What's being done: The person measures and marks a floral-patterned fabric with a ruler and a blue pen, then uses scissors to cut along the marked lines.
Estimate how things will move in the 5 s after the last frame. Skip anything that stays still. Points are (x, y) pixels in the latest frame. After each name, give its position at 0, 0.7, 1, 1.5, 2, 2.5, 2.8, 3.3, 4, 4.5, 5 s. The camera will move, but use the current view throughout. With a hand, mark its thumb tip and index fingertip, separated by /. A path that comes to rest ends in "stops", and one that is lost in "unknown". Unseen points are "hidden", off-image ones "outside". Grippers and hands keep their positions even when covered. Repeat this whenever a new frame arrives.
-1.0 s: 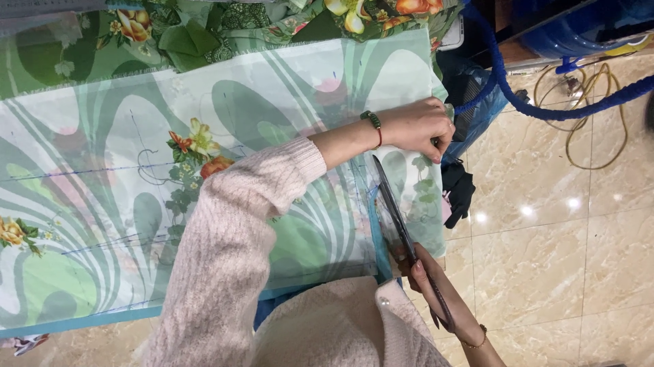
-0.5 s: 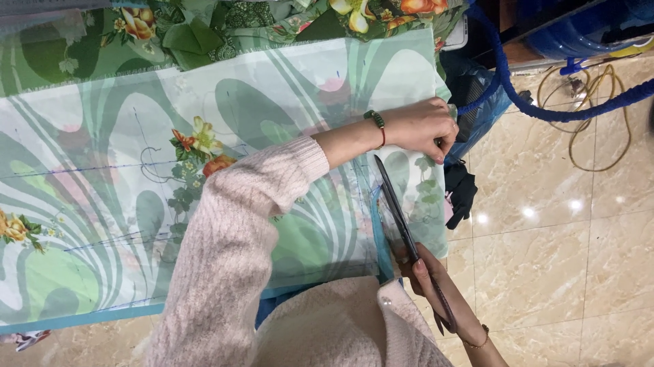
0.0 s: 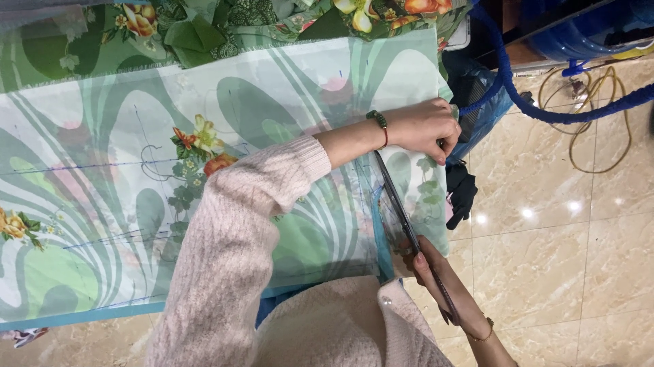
large dark metal scissors: (414, 243) (413, 240) (414, 240) (413, 240) (468, 224) (470, 220) (478, 213) (472, 106) (349, 39) (450, 102) (483, 89)
green floral-patterned fabric: (223, 170) (223, 171) (224, 171) (223, 169) (223, 169) (222, 171) (221, 172) (206, 179) (222, 176) (222, 174) (216, 175)
left hand: (443, 167)/(436, 160) (443, 166)/(436, 159) (442, 166)/(435, 159) (444, 167)/(436, 160) (443, 163)/(437, 160) (441, 165)/(434, 157) (440, 163)/(436, 158) (394, 125)/(396, 112) (384, 131)/(379, 110) (374, 101)/(372, 106) (367, 98)/(360, 114)
right hand: (414, 253)/(393, 250) (409, 248)/(396, 251) (409, 247)/(397, 251) (408, 251)/(403, 256) (449, 237)/(453, 225) (444, 229)/(450, 234) (454, 222)/(464, 227) (442, 136)/(455, 133) (338, 60)/(345, 52) (442, 141)/(448, 130) (486, 101)/(479, 115)

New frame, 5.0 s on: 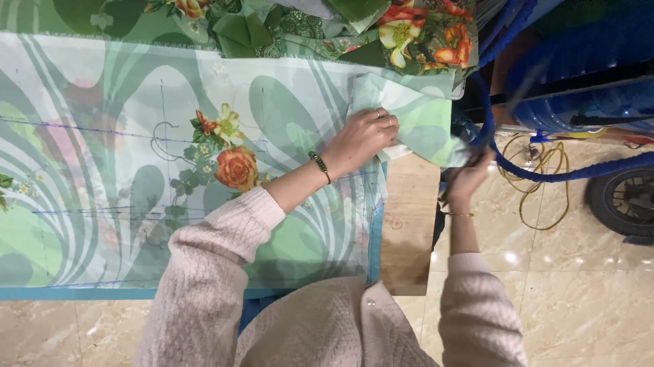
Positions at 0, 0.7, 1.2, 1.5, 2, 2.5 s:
large dark metal scissors: (482, 141) (317, 101) (454, 92) (451, 132) (419, 275) (406, 268)
left hand: (396, 126)/(385, 139) (393, 136)/(392, 123) (381, 155)/(384, 150) (390, 171)/(385, 160) (380, 228)/(381, 183) (382, 230)/(380, 181)
right hand: (483, 151)/(475, 161) (350, 110)/(331, 94) (433, 112)/(456, 105) (434, 158)/(445, 157) (432, 294)/(397, 291) (415, 287)/(386, 282)

